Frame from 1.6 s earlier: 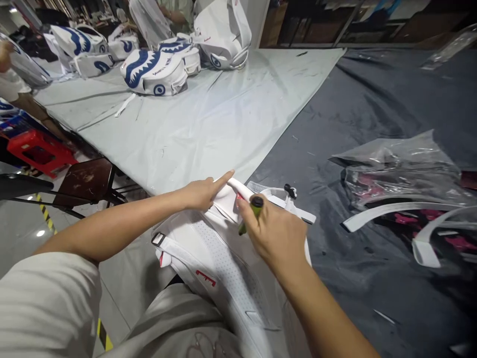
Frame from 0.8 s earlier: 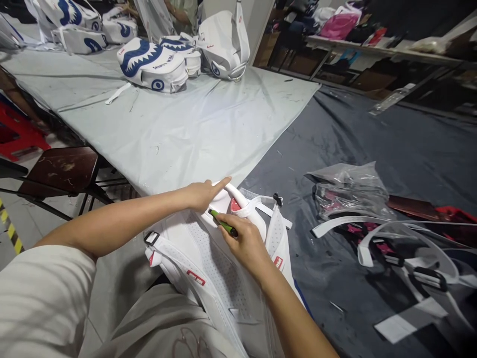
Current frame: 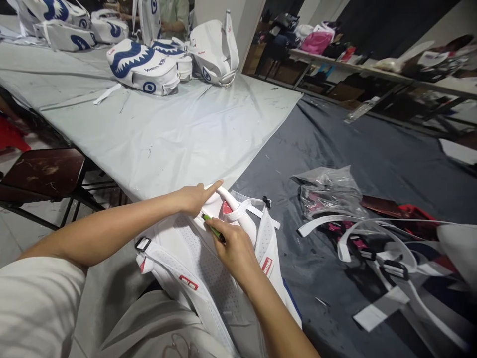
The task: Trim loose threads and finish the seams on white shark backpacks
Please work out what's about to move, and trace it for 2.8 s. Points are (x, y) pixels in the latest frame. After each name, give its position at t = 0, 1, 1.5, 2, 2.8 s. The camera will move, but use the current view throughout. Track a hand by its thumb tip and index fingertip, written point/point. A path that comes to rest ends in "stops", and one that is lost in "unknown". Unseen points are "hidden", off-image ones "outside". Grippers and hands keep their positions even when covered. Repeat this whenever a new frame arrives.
white shark backpack: (216, 271) hidden hidden hidden (237, 304)
green thread snips: (214, 229) hidden hidden (371, 289) (301, 273)
black and pink hang tag: hidden hidden hidden (353, 245) (269, 244)
right hand: (215, 231)/(201, 222) (326, 229)/(331, 225) (317, 231)/(323, 230) (366, 275)/(348, 256) (286, 263)/(276, 258)

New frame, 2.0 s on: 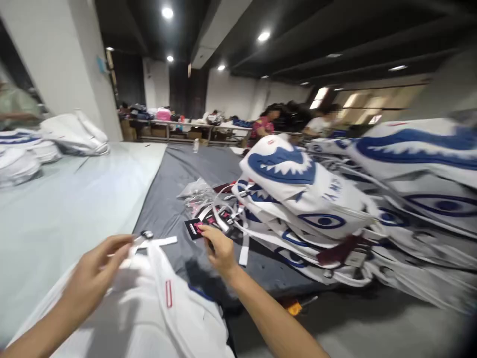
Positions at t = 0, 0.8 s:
green thread snips: (211, 247) (165, 272)
black and pink hang tag: (195, 229) (141, 269)
right hand: (206, 241)/(196, 236) (155, 273)/(149, 276)

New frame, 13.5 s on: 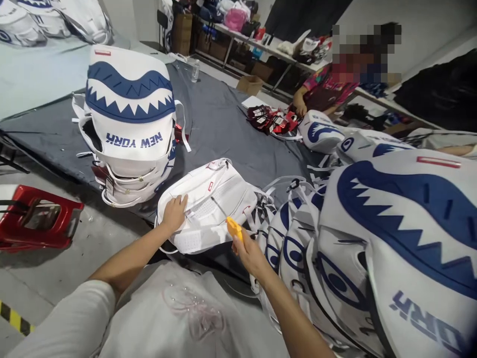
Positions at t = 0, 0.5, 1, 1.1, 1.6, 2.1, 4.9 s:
white shark backpack: (209, 206) (207, 206) (209, 201) (210, 202) (215, 197) (220, 195) (229, 189)
orange air blow gun: (235, 230) (222, 206) (246, 225) (252, 229) (263, 229) (243, 264) (218, 252)
left hand: (190, 211)/(188, 198) (172, 196)/(179, 209) (208, 230)/(204, 207) (220, 251)/(220, 227) (218, 209)/(217, 208) (190, 201)/(190, 202) (248, 186)/(233, 187)
right hand: (238, 232)/(234, 222) (217, 211)/(222, 212) unknown

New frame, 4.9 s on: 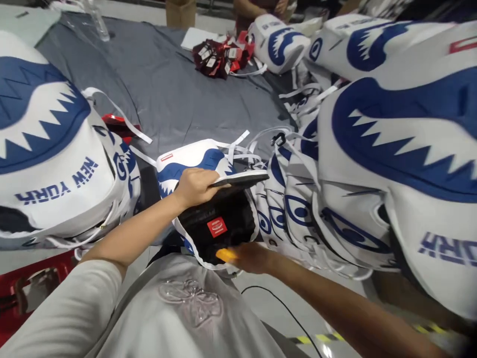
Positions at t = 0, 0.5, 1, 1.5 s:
white shark backpack: (209, 199) (208, 203) (244, 199) (411, 178)
orange air blow gun: (227, 256) (252, 246) (248, 226) (244, 208)
right hand: (231, 245)/(231, 238) (255, 254)/(258, 256) unknown

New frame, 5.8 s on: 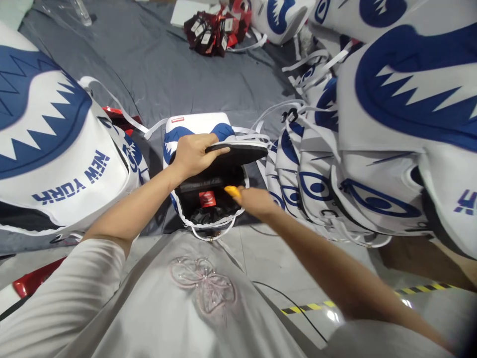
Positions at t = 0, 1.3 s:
orange air blow gun: (235, 194) (253, 204)
left hand: (228, 148)/(213, 153) (182, 146)/(175, 150)
right hand: (230, 200)/(236, 198) (248, 203)/(259, 209)

